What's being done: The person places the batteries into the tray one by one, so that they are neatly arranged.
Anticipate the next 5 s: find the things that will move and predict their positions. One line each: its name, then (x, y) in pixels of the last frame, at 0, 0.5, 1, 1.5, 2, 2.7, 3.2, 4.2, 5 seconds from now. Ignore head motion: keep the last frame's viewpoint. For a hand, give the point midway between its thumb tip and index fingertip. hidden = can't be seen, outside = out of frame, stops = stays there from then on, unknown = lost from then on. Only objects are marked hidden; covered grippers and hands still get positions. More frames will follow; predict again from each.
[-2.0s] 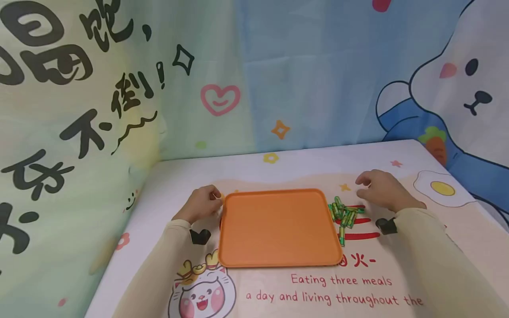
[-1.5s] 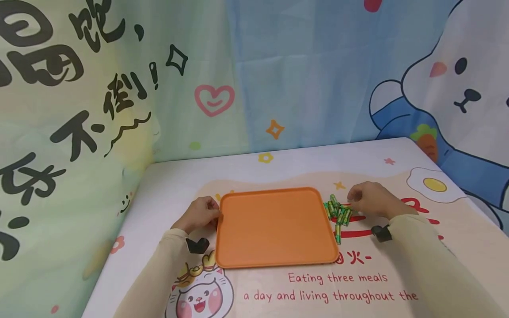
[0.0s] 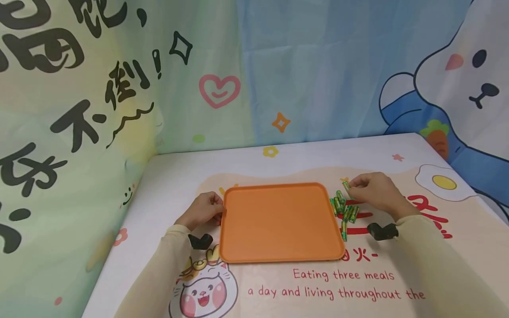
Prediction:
green AA battery: (347, 188) (319, 194) (287, 204) (269, 214) (246, 217) (232, 218) (230, 216) stops
right hand: (350, 189) (322, 192) (291, 203) (273, 211) (250, 215) (238, 215) (236, 214) (236, 213) (268, 207)

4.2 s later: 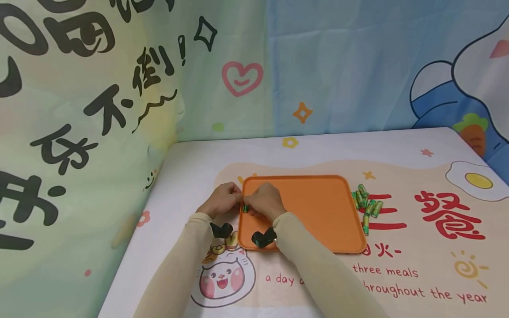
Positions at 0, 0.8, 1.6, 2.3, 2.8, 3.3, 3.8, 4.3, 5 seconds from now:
green AA battery: (377, 209) (377, 209) (377, 209) (375, 210) (378, 213) (377, 213) (354, 204) (328, 202) (308, 203)
right hand: (254, 202) (288, 198) (379, 198) (381, 207) (380, 211) (378, 209) (356, 195) (330, 194) (311, 195)

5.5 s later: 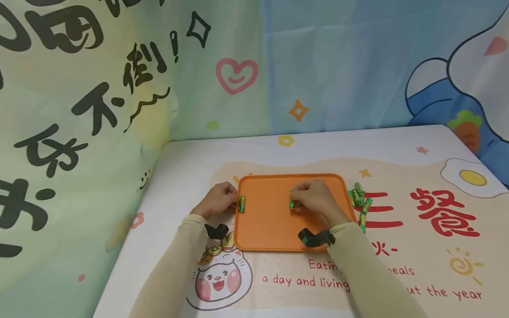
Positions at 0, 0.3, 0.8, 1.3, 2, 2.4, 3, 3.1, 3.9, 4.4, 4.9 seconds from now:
green AA battery: (292, 202) (283, 202) (268, 203) (257, 204) (250, 206) stops
right hand: (296, 193) (287, 194) (273, 194) (262, 195) (253, 198) (252, 199) (252, 198) (252, 198) (261, 194) (324, 186) (369, 210)

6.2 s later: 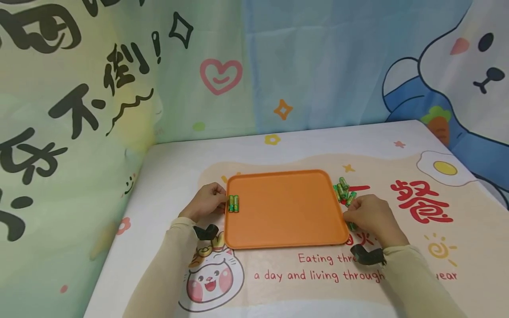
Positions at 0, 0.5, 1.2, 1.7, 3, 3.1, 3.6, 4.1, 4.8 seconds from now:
green AA battery: (351, 223) (337, 211) (300, 201) (280, 199) (249, 203) (248, 204) (245, 204) (243, 204) (241, 204)
right hand: (351, 217) (338, 203) (302, 192) (283, 191) (252, 194) (251, 194) (248, 195) stops

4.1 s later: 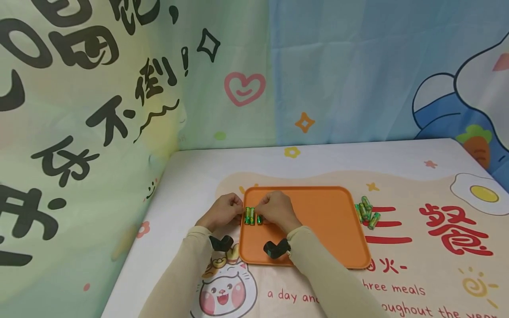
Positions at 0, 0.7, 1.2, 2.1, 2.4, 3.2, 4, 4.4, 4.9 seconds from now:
green AA battery: (375, 221) (375, 221) (375, 221) (375, 221) (375, 221) (376, 224) (377, 227) (363, 220) (343, 217)
right hand: (264, 210) (263, 209) (264, 208) (333, 186) (366, 188) (377, 217) (377, 218) (366, 211) (345, 209)

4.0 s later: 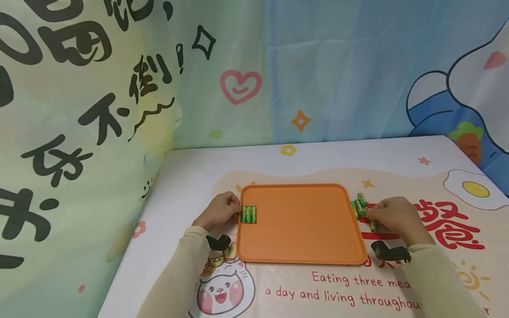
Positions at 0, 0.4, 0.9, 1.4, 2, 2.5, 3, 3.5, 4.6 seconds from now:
green AA battery: (373, 223) (360, 216) (340, 214) (319, 213) (300, 213) (288, 215) (275, 215) (266, 216) (258, 214)
right hand: (373, 215) (362, 208) (342, 206) (322, 204) (303, 204) (291, 205) (280, 205) (270, 206) (264, 206)

